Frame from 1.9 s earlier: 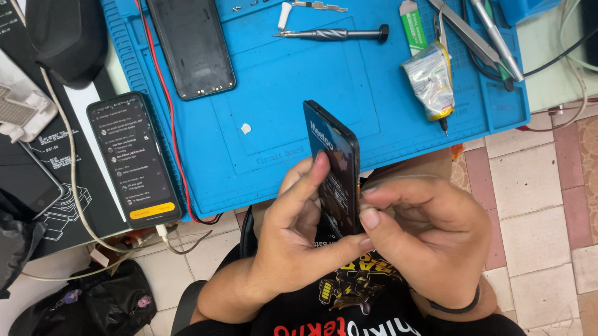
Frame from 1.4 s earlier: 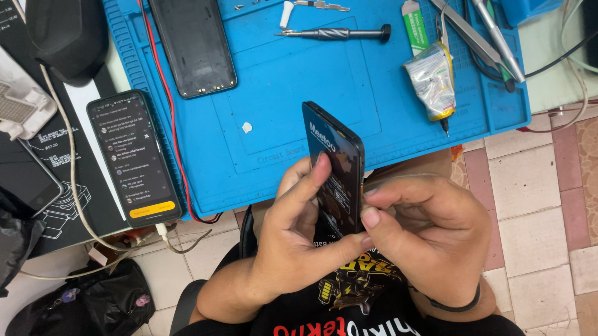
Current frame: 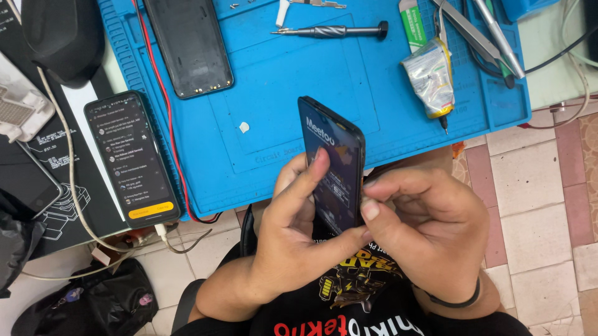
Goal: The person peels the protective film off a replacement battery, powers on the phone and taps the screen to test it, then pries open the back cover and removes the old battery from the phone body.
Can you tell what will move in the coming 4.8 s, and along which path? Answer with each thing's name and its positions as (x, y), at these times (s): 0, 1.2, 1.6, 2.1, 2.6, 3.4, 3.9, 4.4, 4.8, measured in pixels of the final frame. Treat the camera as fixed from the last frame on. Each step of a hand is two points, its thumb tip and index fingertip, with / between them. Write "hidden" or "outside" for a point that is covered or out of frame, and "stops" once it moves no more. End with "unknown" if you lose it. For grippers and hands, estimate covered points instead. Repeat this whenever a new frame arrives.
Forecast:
phone with Meetoo printed screen film: (334, 166) (328, 141) (330, 141) stops
yellow and silver glue tube: (430, 79) (430, 79) (430, 79) (430, 74) (582, 89) (553, 82) (507, 98) (500, 125) (503, 116)
white glue cap: (282, 12) (282, 12) (282, 12) (282, 12) (290, 2) (383, 180) (379, 195) (398, 203) (431, 192)
left hand: (368, 238)/(326, 159) (250, 139)/(231, 112) (255, 143)/(230, 123) (265, 112)/(243, 95) (290, 12)/(277, 7) (368, 169)/(392, 193) (365, 188)/(402, 193) (384, 203)/(408, 209) (417, 211)/(398, 186)
right hand: (370, 206)/(377, 187) (345, 151)/(361, 135) (351, 152)/(365, 125) (411, 104)/(455, 52) (597, 99)/(597, 69) (537, 122)/(547, 67) (512, 137)/(505, 86) (496, 163)/(503, 91) (468, 153)/(497, 107)

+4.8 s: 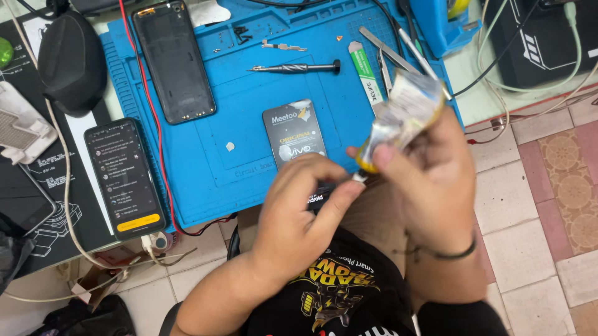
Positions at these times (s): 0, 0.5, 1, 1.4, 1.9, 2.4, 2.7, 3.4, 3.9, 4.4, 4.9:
phone with Meetoo printed screen film: (299, 151) (299, 151) (299, 151) (296, 153) (298, 166) (308, 189) (315, 192) (317, 194) (320, 194) (326, 198) (295, 178)
left hand: (350, 193)/(335, 174) (391, 291)/(364, 261) (379, 290)/(369, 267) (295, 222)/(310, 203) (290, 211)/(298, 185) (326, 226)/(305, 161) (326, 238)/(317, 161) (333, 246)/(315, 166) (335, 249)/(307, 167) (339, 251)/(317, 172) (305, 217)/(297, 147)
right hand: (382, 146)/(398, 114) (405, 36)/(412, 27) (353, 50)/(364, 45) (318, 186)/(334, 176) (330, 200)/(329, 177) (341, 252)/(333, 205) (347, 240)/(333, 197) (349, 208)/(364, 160) (346, 205)/(367, 159) (351, 203)/(363, 181) (388, 193)/(373, 191)

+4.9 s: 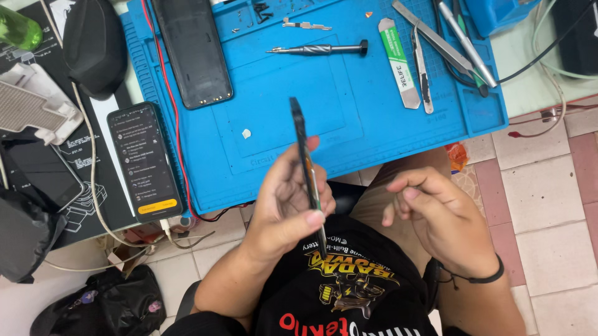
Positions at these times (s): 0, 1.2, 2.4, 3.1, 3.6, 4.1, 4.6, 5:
phone with Meetoo printed screen film: (309, 174) (282, 129) (303, 114) (302, 123) (294, 126) (294, 129) (289, 146) (289, 144)
left hand: (318, 217)/(314, 139) (300, 159)/(283, 103) (295, 142)/(292, 120) (303, 151)/(299, 135) (300, 153)/(292, 132) (300, 155)/(293, 137) (301, 165)/(293, 142) (299, 165)/(292, 143)
right hand: (412, 192)/(395, 188) (408, 192)/(430, 172) (326, 148)/(326, 125) (286, 132)/(284, 81) (286, 121)/(283, 92) (291, 122)/(292, 94) (290, 146)/(293, 120) (292, 137)/(292, 112)

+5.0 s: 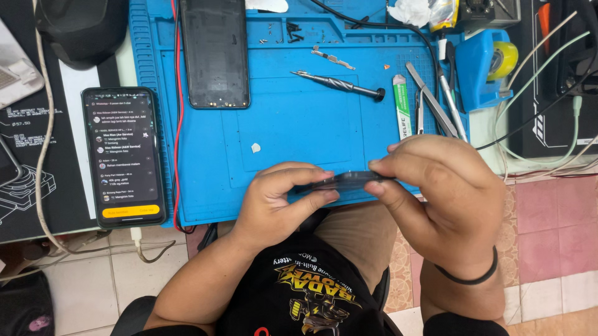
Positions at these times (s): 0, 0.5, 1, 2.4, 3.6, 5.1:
phone with Meetoo printed screen film: (347, 183) (350, 177) (335, 158) (155, 173) (271, 137) (336, 131)
left hand: (331, 198)/(328, 176) (324, 198)/(328, 177) (315, 175)/(319, 152) (168, 210)/(163, 189) (284, 173)/(277, 152) (333, 158)/(327, 130)
right hand: (364, 180)/(384, 162) (358, 154)/(382, 132) (452, 122)/(440, 126) (264, 167)/(258, 150) (515, 180)/(539, 182) (356, 172)/(360, 145)

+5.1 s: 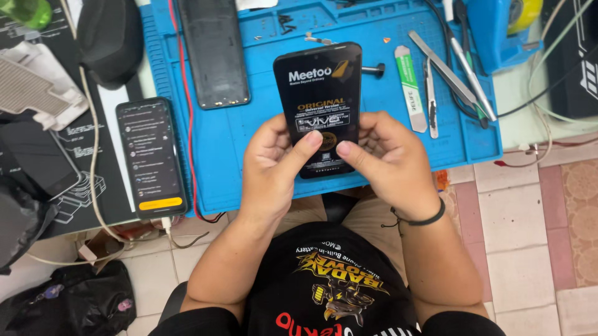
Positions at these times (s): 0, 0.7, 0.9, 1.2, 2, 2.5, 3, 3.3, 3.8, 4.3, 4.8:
phone with Meetoo printed screen film: (320, 112) (323, 110) (323, 112) (324, 115) (338, 145) (354, 161) (353, 163) (356, 158) stops
left hand: (314, 138)/(308, 111) (313, 139)/(315, 120) (313, 141)/(316, 123) (313, 143)/(316, 125) (316, 171)/(319, 147) (292, 188)/(280, 161) (299, 200)/(289, 174) (355, 244)/(367, 227) (394, 260)/(415, 248) (389, 246)/(402, 227) (390, 260)/(416, 194)
right hand: (342, 149)/(345, 122) (344, 143)/(345, 121) (344, 146)/(346, 124) (343, 149)/(346, 127) (350, 173)/(350, 150) (368, 181)/(369, 162) (365, 182)/(388, 164) (401, 224)/(399, 214) (402, 268)/(405, 261) (393, 269)/(405, 257) (393, 262)/(411, 251)

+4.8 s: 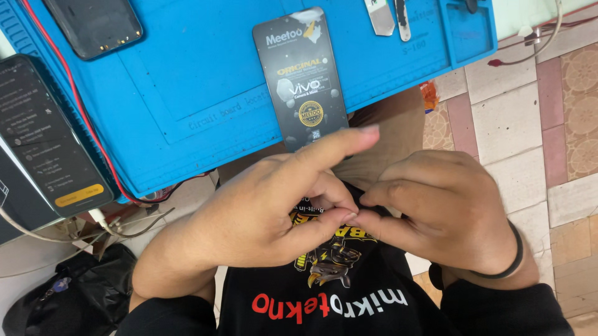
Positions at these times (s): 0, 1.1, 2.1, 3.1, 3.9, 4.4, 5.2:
left hand: (347, 223)/(370, 124) (356, 242)/(355, 220) (336, 233)/(315, 176) (356, 242)/(354, 229) (363, 222)/(353, 214) (361, 226)/(369, 219) (351, 232)/(361, 220)
right hand: (358, 219)/(377, 202) (370, 244)/(382, 211) (368, 234)/(376, 201) (364, 244)/(380, 221) (360, 218)/(361, 206) (360, 228)/(375, 219) (358, 223)/(371, 216)

